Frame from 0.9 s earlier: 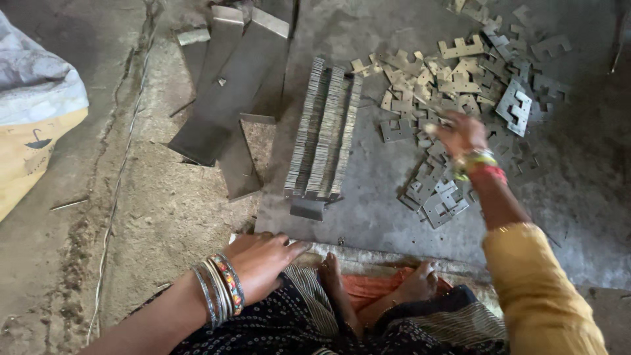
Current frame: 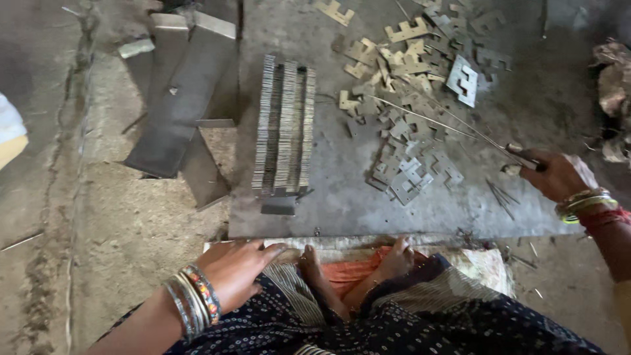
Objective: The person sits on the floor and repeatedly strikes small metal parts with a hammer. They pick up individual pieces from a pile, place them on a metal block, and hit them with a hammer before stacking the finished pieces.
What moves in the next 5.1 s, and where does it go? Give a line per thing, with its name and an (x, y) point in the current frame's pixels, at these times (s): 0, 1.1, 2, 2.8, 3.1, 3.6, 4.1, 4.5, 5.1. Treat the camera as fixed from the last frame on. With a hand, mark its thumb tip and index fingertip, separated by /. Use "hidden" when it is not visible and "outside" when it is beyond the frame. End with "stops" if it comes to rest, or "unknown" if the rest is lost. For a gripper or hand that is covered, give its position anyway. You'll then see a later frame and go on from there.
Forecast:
long U-shaped wire rod: (458, 129) (453, 129) (543, 124) (516, 174) (518, 172) (497, 194) (518, 162) stops
shiny notched metal plate: (461, 80) (461, 80) (461, 80) (435, 118) hidden hidden hidden hidden hidden
small bunch of notched metal plates: hidden hidden hidden hidden hidden (352, 148) (347, 135) (344, 141) (358, 160)
left hand: (259, 289)/(285, 241) (263, 290)/(285, 247) (272, 285)/(297, 241) (285, 288)/(301, 247) (279, 287)/(298, 246) (318, 216)/(321, 207) (352, 147)/(348, 144) (349, 154)/(336, 142) (366, 164)/(358, 155)
right hand: (516, 170)/(517, 155) (505, 170)/(503, 152) (526, 134)/(538, 137) (501, 214)/(517, 188) (520, 220)/(533, 196) (492, 219)/(508, 196) (388, 164)/(400, 149) (380, 164)/(387, 154) (441, 125)/(456, 123)

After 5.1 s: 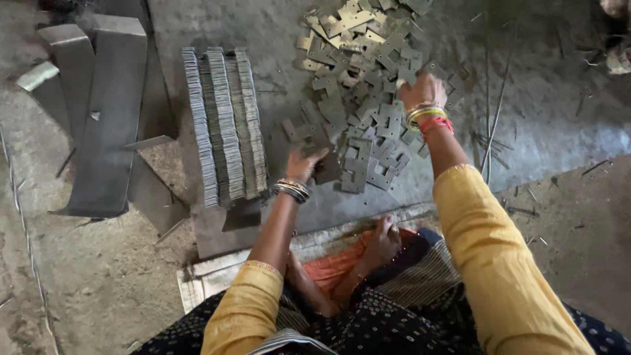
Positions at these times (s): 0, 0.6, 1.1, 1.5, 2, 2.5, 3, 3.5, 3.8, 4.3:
small bunch of notched metal plates: (314, 153) (306, 152) (305, 146) (298, 156) (307, 142) (303, 143) (300, 155) (295, 139) (300, 154) (296, 140)
grey notched metal plate: (409, 71) (357, 103) hidden hidden hidden hidden hidden hidden hidden hidden
brassy notched metal plate: hidden hidden (391, 99) (327, 133) hidden hidden hidden hidden hidden hidden
grey notched metal plate: hidden hidden hidden hidden hidden (366, 97) (330, 146) hidden hidden hidden
grey notched metal plate: hidden hidden hidden hidden hidden hidden hidden (322, 110) (333, 138) hidden
left hand: (325, 151)/(315, 141) (310, 146)/(307, 157) (316, 149)/(309, 146) (295, 138)/(306, 148) (316, 149)/(311, 142) (316, 153)/(311, 144) (298, 143)/(301, 145) (310, 154)/(305, 150) (300, 145)/(301, 147) (313, 153)/(310, 151)
right hand: (398, 84)/(415, 76) (382, 104)/(383, 87) (382, 112)/(411, 98) (361, 127)/(366, 107) (368, 105)/(376, 89) (369, 116)/(374, 71) (353, 142)/(344, 140) (338, 131)/(320, 114) (347, 121)/(332, 111) (317, 118)/(336, 89)

